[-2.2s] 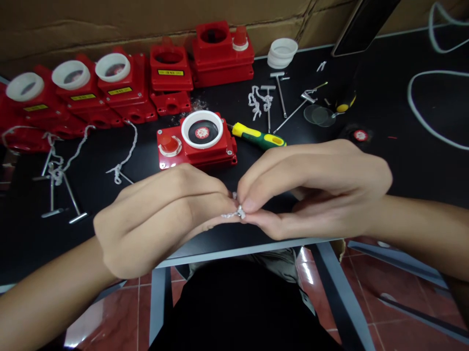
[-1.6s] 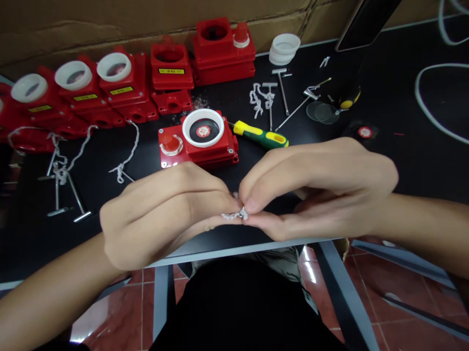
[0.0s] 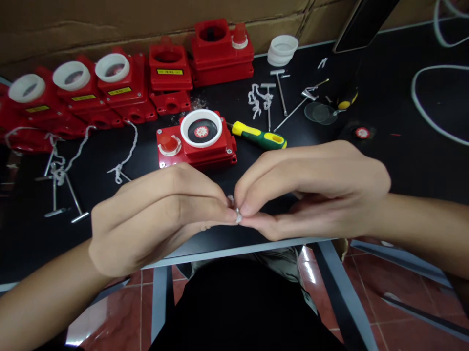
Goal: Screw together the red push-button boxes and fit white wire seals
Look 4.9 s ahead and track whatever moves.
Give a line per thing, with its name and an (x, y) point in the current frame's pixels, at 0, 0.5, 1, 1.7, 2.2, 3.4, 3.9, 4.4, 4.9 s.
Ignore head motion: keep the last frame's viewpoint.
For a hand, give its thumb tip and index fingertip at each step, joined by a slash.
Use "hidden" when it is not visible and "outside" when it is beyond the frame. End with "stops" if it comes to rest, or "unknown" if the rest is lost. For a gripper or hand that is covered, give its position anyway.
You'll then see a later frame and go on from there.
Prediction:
white seal cord with screw: (237, 216) (238, 220) (238, 224) (233, 222) (232, 214) (231, 200) (235, 203) (239, 202) (239, 195)
left hand: (218, 225)/(236, 215) (216, 236)/(232, 218) unknown
right hand: (239, 215)/(245, 225) (239, 221)/(245, 228) (239, 224)/(247, 234) (244, 228)/(244, 228) (242, 212)/(249, 225) (239, 198)/(246, 205) (242, 202)/(249, 208) (241, 206)/(250, 200) (243, 196)/(265, 188)

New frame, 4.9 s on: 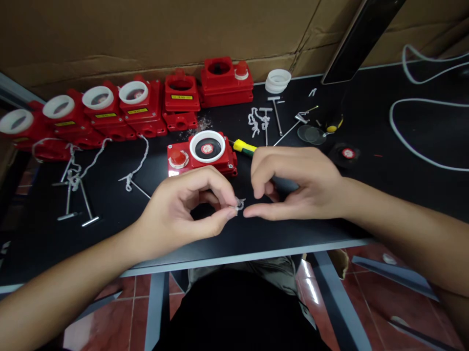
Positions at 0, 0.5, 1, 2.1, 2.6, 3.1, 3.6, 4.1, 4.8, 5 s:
yellow and green screwdriver: (245, 148) (250, 149) (317, 128) (289, 157) (283, 159) (278, 162) (272, 164) (280, 171) (303, 143) (298, 145)
white seal cord with screw: (240, 205) (231, 192) (210, 179) (214, 178) (209, 177) (206, 179) (202, 191) (216, 199) (244, 187) (241, 187)
left hand: (241, 213)/(234, 210) (237, 192)/(227, 193) (214, 181)/(201, 165) (221, 180)/(209, 173) (214, 175)/(206, 170) (217, 174)/(204, 179) (228, 186)/(205, 170) (214, 210)/(225, 174) (202, 189)/(202, 134) (207, 190)/(202, 129)
right hand: (242, 207)/(262, 199) (252, 158)/(251, 152) (315, 103)/(315, 135) (289, 139)/(293, 155) unknown

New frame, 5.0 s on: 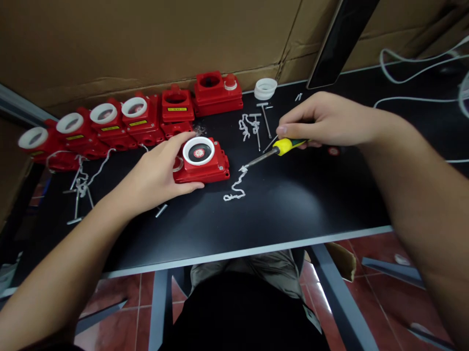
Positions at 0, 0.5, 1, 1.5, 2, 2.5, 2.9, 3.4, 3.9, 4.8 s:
red push-button box with white ring: (200, 163) (196, 154) (198, 153) (198, 152) (196, 151) (196, 150) (196, 149) (194, 149) (195, 149) (185, 168)
yellow and green screwdriver: (287, 145) (282, 145) (279, 144) (277, 142) (277, 143) (276, 142) (276, 141) (275, 143) (272, 144) (255, 163)
left hand: (204, 191)/(197, 135) (204, 177)/(190, 135) (203, 178)/(191, 134) (204, 181)/(191, 134) (204, 176)/(191, 134) (205, 175)/(191, 135) (204, 174)/(190, 133) (205, 174)/(189, 131) (204, 172)/(189, 132) (193, 186)/(182, 160)
right hand: (271, 138)/(288, 148) (267, 136)/(287, 147) (265, 134)/(287, 147) (263, 134)/(285, 145) (260, 136)/(286, 145) (260, 134)/(283, 146) (259, 134)/(286, 144) (261, 132)/(284, 146) (258, 143)/(279, 148) (253, 177)/(262, 164)

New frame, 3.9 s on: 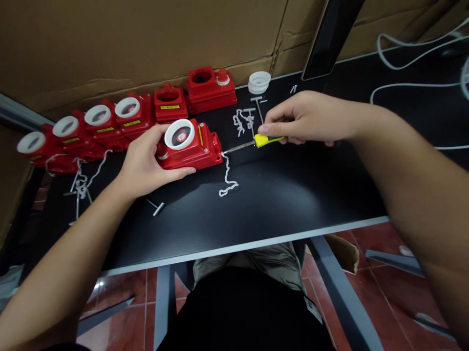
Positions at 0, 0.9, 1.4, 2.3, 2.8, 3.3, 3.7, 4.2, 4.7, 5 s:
red push-button box with white ring: (188, 147) (181, 167) (181, 163) stops
yellow and green screwdriver: (265, 139) (249, 159) (245, 161) (247, 157) stops
left hand: (198, 170)/(182, 131) (188, 184)/(176, 159) (188, 182)/(180, 153) (187, 181)/(178, 153) (185, 176)/(201, 152) stops
right hand: (251, 139)/(273, 143) (247, 173)/(256, 160) (239, 169)/(252, 166) (244, 172)/(247, 157) (243, 164)/(247, 153) (244, 169)/(246, 155) (242, 172)/(243, 159) (239, 161)/(242, 157) (242, 168)/(243, 155) (241, 170)/(242, 158)

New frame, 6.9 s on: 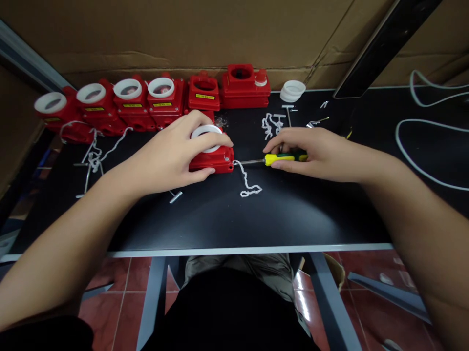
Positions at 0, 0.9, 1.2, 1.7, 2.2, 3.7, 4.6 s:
red push-button box with white ring: (209, 153) (209, 152) (209, 152) (209, 152) (209, 152) (209, 143) (209, 143)
yellow and green screwdriver: (276, 159) (276, 160) (276, 161) (276, 161) (279, 162) (285, 165) (285, 165)
left hand: (213, 168)/(230, 148) (214, 169)/(232, 150) (214, 169)/(231, 150) (210, 167)/(230, 148) (210, 165)/(229, 147) (232, 188)/(238, 195) (233, 203)/(238, 199)
right hand: (270, 169)/(263, 159) (273, 172)/(260, 157) (275, 170)/(260, 155) (275, 170)/(256, 152) (279, 171)/(265, 162) (338, 81)/(325, 101) (373, 53)/(345, 81)

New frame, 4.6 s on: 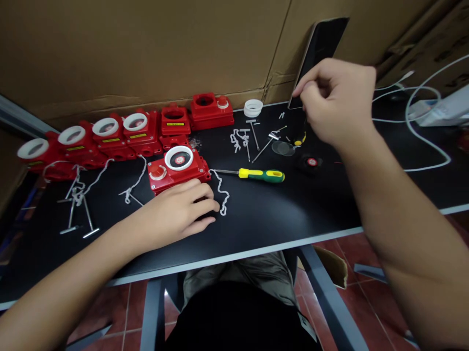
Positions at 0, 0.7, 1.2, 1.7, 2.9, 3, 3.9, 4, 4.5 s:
white seal cord with screw: (223, 195) (214, 188) (206, 206) (199, 198) (203, 206) (203, 205) (203, 202) (203, 202) (198, 193)
small metal T-shaped hammer: (254, 134) (254, 134) (254, 134) (254, 134) (256, 142) (256, 141) (253, 140) (259, 133) (223, 181)
left hand: (213, 216)/(218, 211) (209, 205)/(217, 211) (220, 205)/(212, 200) (211, 198)/(202, 194) (216, 211)/(206, 200) (218, 212)/(205, 201) (218, 207)/(204, 200) (217, 204)/(208, 198) (210, 189)/(201, 198)
right hand: (294, 81)/(285, 101) (258, 144)/(247, 147) (258, 145)/(251, 149) (257, 145)/(257, 148) (260, 139)/(251, 142) (260, 140)/(251, 143) (261, 136)/(251, 138) (262, 135)/(252, 138) (235, 184)/(241, 185)

